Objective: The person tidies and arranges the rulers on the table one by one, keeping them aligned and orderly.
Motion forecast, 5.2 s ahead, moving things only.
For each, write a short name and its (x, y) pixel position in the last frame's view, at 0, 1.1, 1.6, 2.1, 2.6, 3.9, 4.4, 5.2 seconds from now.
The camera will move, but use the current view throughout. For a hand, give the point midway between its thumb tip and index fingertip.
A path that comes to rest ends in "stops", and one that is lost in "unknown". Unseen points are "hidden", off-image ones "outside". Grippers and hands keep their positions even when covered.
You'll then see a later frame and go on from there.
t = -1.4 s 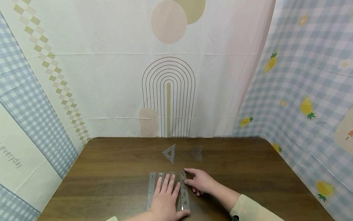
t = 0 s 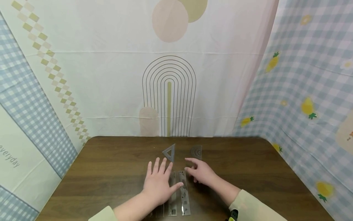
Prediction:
left hand: (178, 172) (168, 155) unknown
right hand: (186, 163) (179, 152) (177, 148) (176, 146) (175, 146) (174, 144) (174, 143) (173, 141)

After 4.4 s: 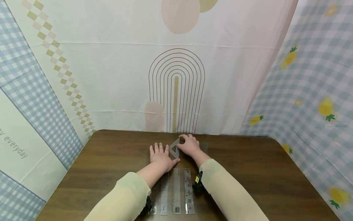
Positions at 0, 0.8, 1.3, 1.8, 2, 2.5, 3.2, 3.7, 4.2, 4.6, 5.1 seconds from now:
clear triangle set square: (175, 148) (175, 147) (175, 147) (176, 147) (177, 146) (181, 149) (188, 156) (194, 164) (201, 175) (204, 181) (204, 181)
right hand: (179, 140) (179, 138) (179, 137) (181, 136) (183, 136) (187, 138) (195, 146) (202, 154) (210, 165) (213, 171) (213, 173)

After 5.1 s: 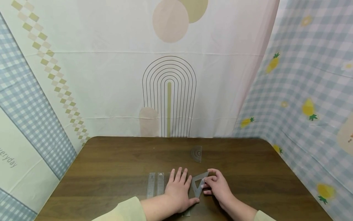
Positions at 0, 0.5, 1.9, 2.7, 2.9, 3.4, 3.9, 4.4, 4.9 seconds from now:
clear triangle set square: (199, 182) (199, 183) (200, 185) (204, 197) (205, 200) (206, 202) (207, 205) stops
right hand: (207, 174) (205, 171) (202, 182) (208, 196) (209, 200) (211, 204) (213, 206) stops

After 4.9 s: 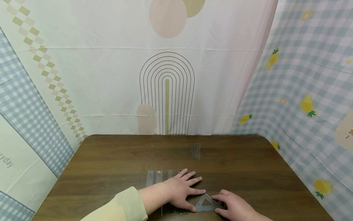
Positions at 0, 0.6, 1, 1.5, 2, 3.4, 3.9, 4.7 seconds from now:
right hand: (213, 205) (213, 202) (212, 193) (212, 182) (209, 168) (200, 144) stops

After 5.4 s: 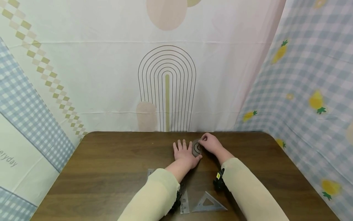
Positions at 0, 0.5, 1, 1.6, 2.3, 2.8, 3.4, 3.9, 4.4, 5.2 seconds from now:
clear semicircular protractor: (197, 148) (197, 147) (197, 147) (199, 148) (204, 152) (210, 158) (223, 173) (235, 187) (239, 191) (239, 192)
right hand: (202, 140) (200, 139) (200, 139) (203, 140) (209, 143) (216, 149) (229, 164) (242, 177) (245, 182) (240, 186)

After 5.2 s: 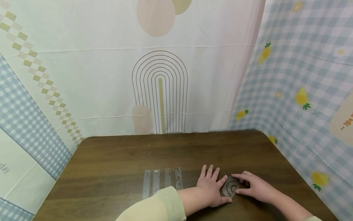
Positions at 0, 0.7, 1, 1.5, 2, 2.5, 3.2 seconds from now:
clear semicircular protractor: (232, 187) (234, 190) (235, 192) (235, 193) stops
right hand: (234, 183) (237, 188) (239, 191) (240, 193) (240, 193) (241, 195) (242, 196)

